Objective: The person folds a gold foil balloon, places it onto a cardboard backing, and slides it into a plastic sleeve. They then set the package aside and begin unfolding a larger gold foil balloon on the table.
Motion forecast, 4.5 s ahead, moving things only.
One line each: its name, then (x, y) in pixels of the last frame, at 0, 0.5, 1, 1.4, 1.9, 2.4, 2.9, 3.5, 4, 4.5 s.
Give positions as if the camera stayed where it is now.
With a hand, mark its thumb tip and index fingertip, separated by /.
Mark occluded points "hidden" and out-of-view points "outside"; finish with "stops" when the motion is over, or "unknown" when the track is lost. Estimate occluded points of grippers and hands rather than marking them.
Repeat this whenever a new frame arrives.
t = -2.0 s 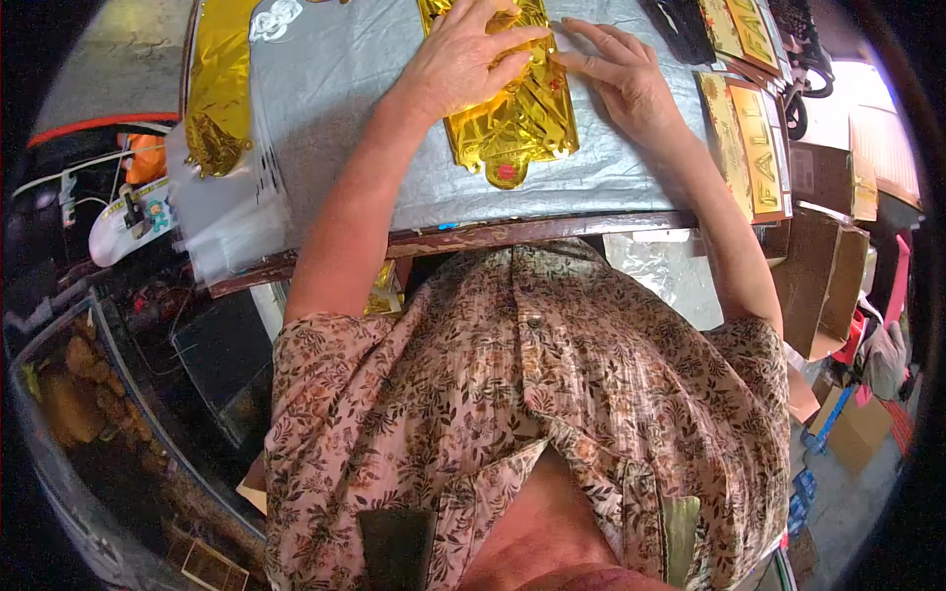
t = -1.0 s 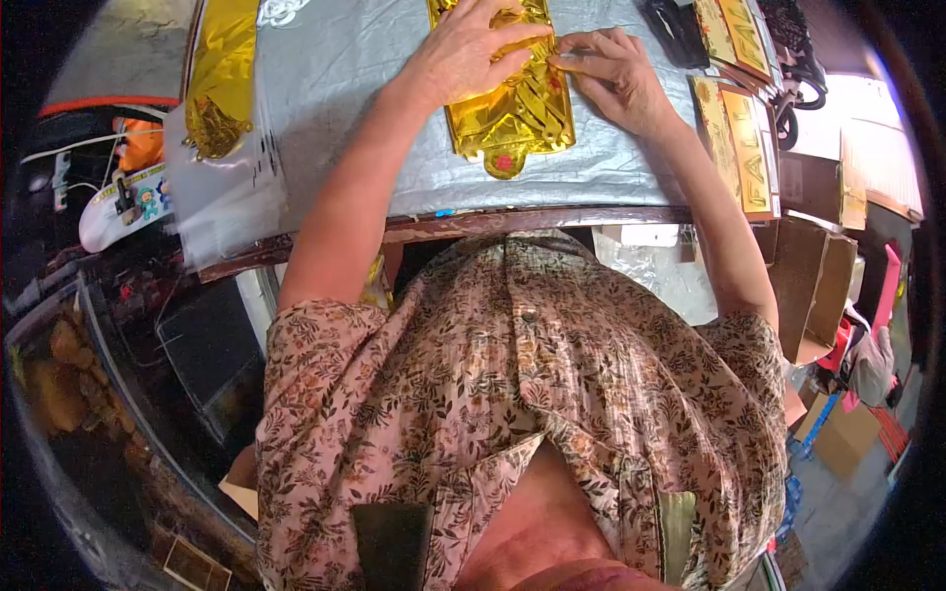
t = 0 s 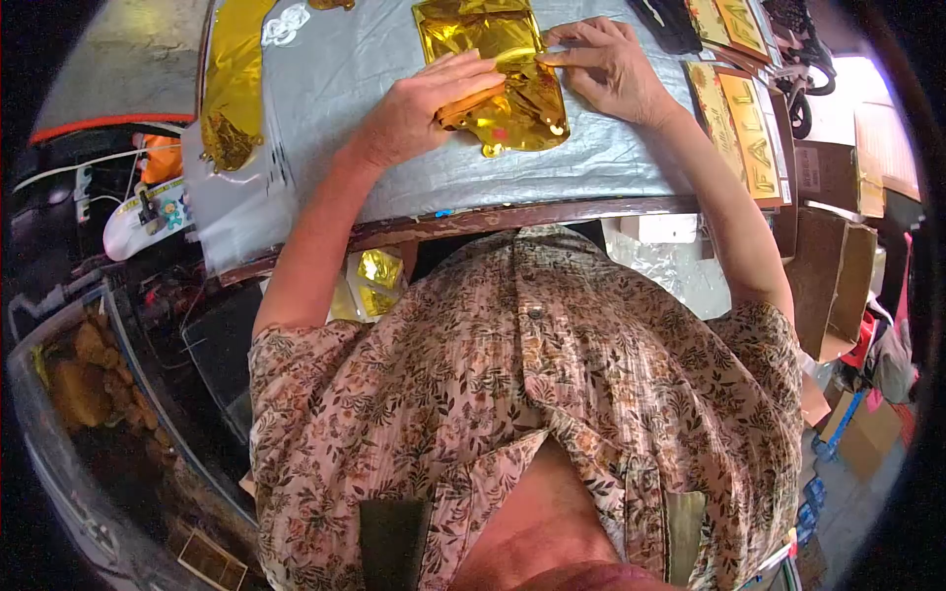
small gold foil balloon: (495, 74) (487, 69) (480, 57) (477, 43) (482, 42) (485, 40) (481, 42) (479, 48) (479, 39) (504, 84)
left hand: (461, 107)/(504, 75) (456, 97)/(481, 58) (455, 105)/(448, 77) (454, 76)/(441, 70) (453, 72)/(441, 61) (461, 78)/(448, 67) (448, 87)/(433, 74) (451, 90)/(429, 89) (457, 72)/(432, 33) (508, 141)/(529, 117)
right hand: (577, 69)/(547, 59) (552, 85)/(542, 61) (546, 74)/(544, 64) (544, 67)/(543, 62) (544, 72)/(551, 65) (539, 73)/(554, 56) (542, 75)/(556, 71) (534, 68)/(541, 64) (542, 78)/(554, 64) (580, 103)/(559, 57)

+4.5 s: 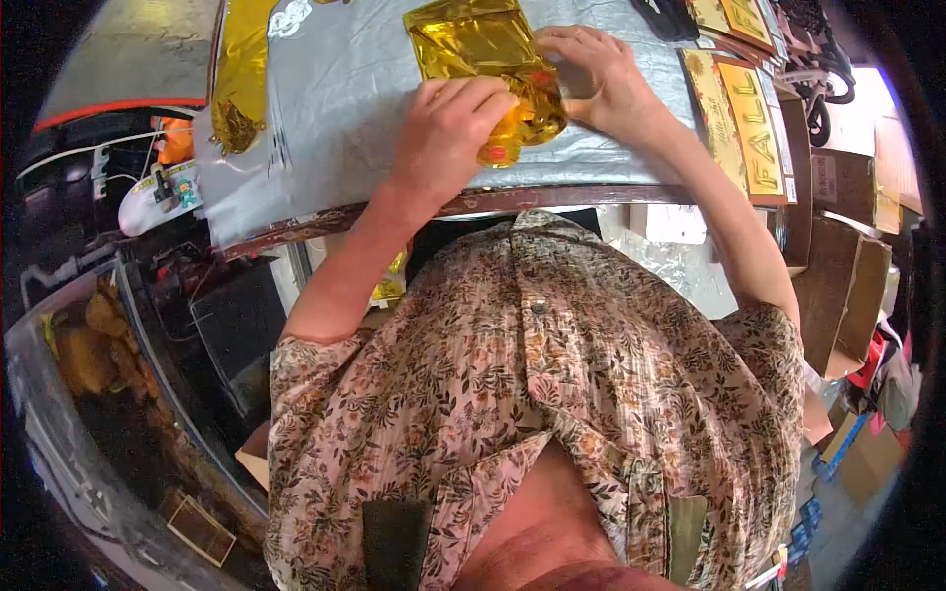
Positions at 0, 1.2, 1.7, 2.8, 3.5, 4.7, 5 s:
small gold foil balloon: (485, 71) (464, 70) (466, 68) (470, 55) (468, 49) (483, 62) (478, 44)
left hand: (488, 126)/(508, 102) (493, 139)/(508, 90) (512, 145)/(507, 92) (517, 125)/(507, 90) (488, 96)/(489, 85) (484, 38)/(478, 21) (469, 50)/(455, 38)
right hand: (565, 89)/(540, 43) (540, 49)/(509, 31) (553, 59)/(524, 45) (550, 74)/(529, 64) (543, 84)/(528, 68) (526, 66)/(531, 55) (527, 64)/(529, 58)

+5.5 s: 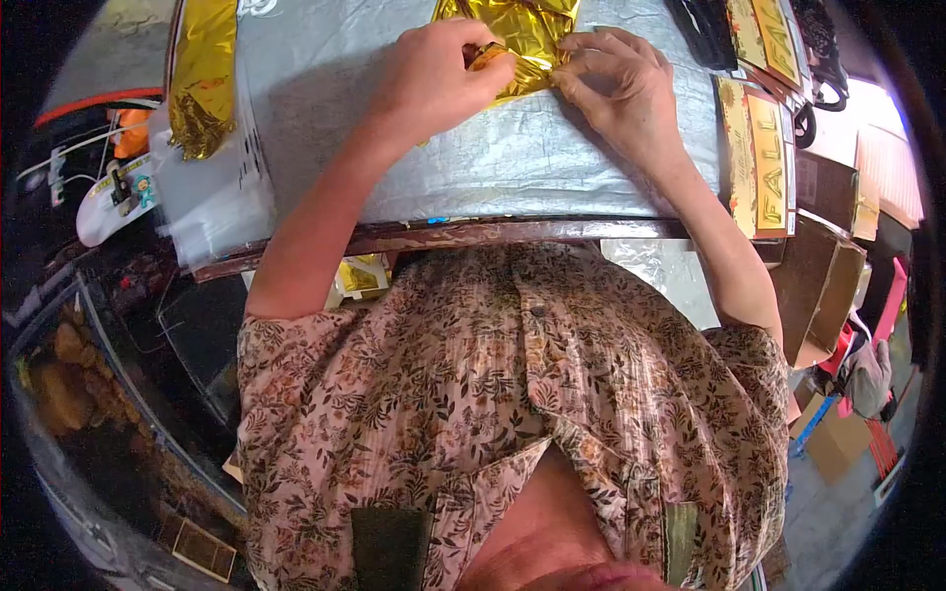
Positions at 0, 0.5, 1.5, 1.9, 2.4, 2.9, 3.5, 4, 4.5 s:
small gold foil balloon: (514, 47) (514, 50) (488, 62) (505, 29) (522, 18) (491, 57) (479, 25) (484, 23) (487, 29)
left hand: (505, 61)/(489, 54) (505, 64)/(484, 43) (430, 121)/(390, 86) (517, 111)/(520, 87) (512, 76)/(505, 75) (533, 41)/(501, 45) (434, 84)/(420, 67) (437, 75)/(422, 68) (445, 67)/(421, 71)

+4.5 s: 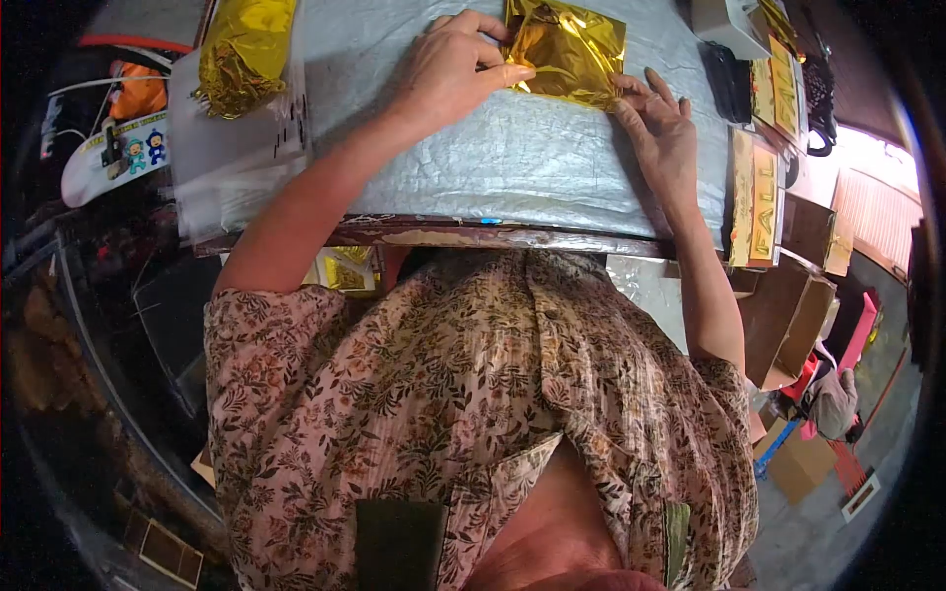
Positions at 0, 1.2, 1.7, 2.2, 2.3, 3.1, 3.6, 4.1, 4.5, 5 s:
left hand: (521, 79)/(492, 77) (580, 82)/(586, 49) (580, 58)/(567, 43) (578, 50)/(554, 15) (573, 53)/(549, 20) (573, 50)/(563, 22) (579, 46)/(559, 15) (531, 65)/outside (537, 68)/outside (530, 73)/(563, 35)
right hand: (614, 107)/(613, 110) (616, 108)/(613, 109) (613, 110)/(615, 111) (612, 109)/(612, 106) (612, 108)/(613, 110) (583, 103)/(599, 52) (569, 109)/(579, 56) unknown

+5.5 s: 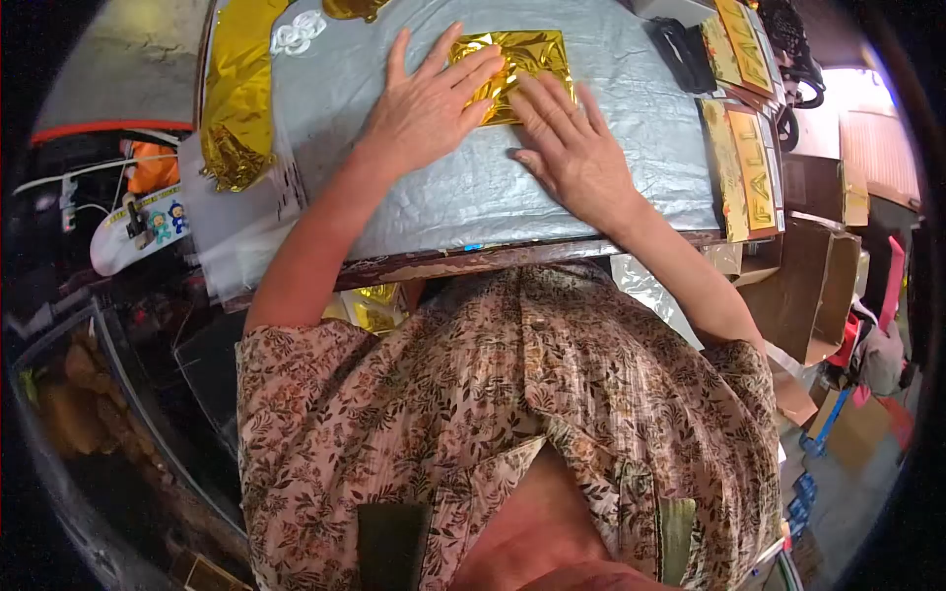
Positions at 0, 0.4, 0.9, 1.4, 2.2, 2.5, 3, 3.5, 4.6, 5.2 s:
small gold foil balloon: (514, 74) (514, 75) (516, 72) (510, 122) (540, 198) (539, 206) (562, 235) (563, 286) (545, 310) (538, 301)
left hand: (487, 100)/(495, 61) (487, 104)/(498, 61) (495, 108)/(495, 100) (388, 93)/(444, 74) (523, 224)/(529, 188) (535, 217)/(533, 187) (493, 247)/(529, 145) (590, 232)/(598, 212) (568, 292)/(581, 242) (539, 266)/(546, 250)
right hand: (524, 140)/(524, 84) (528, 141)/(521, 107) (522, 131)/(515, 103) (570, 109)/(562, 113) (606, 172)/(595, 167) (613, 212)/(603, 187) (616, 231)/(610, 219) (604, 255)/(599, 241) (589, 275)/(581, 257) (586, 266)/(578, 246)

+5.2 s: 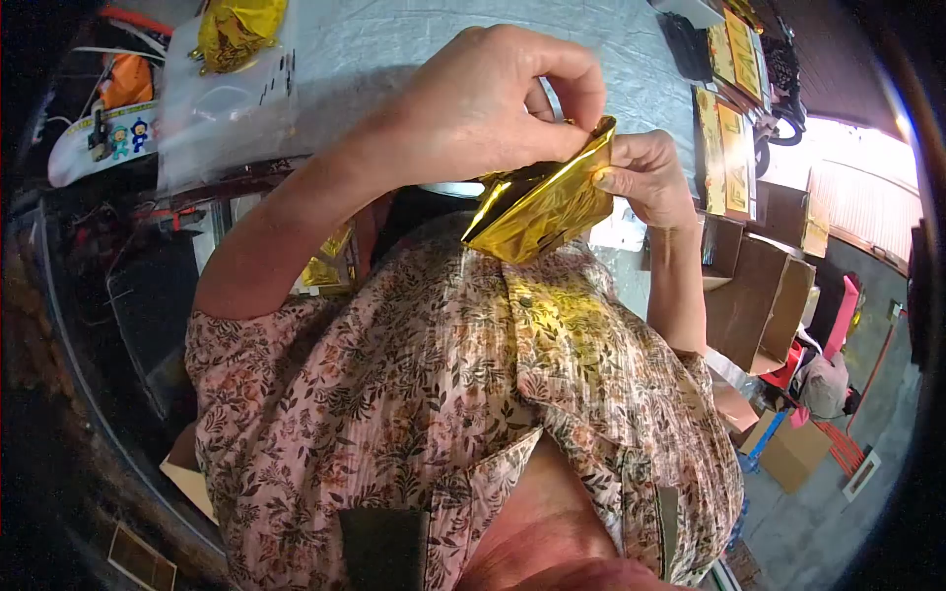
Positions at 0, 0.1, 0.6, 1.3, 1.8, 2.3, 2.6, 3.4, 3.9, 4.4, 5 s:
small gold foil balloon: (547, 199) (546, 197) (543, 174) (542, 173) (539, 168) (539, 165) (545, 157) (724, 196) (743, 205) (707, 140) (506, 51)
FALL printed cardboard backing: (738, 56) (738, 56) (738, 56) (738, 56) (738, 56) (738, 56) (738, 56) (738, 56) (749, 60) (615, 29) (489, 56)
left hand: (568, 141)/(580, 125) (575, 135)/(584, 128) (569, 96)/(574, 75) (554, 105)/(550, 95) (548, 108)/(547, 86) (553, 110)/(568, 97) (574, 89)/(562, 68) (730, 85)/(724, 72) (743, 89)/(730, 84) outside outside
right hand: (592, 181)/(585, 162) (591, 179)/(585, 161) (593, 165)/(587, 153) (589, 164)/(583, 155) (587, 158)/(582, 153) (585, 156)/(579, 150) (588, 149)/(583, 146) (748, 218)/(741, 213) (762, 231)/(756, 224) (743, 167)/(737, 170) (553, 47)/(553, 56)

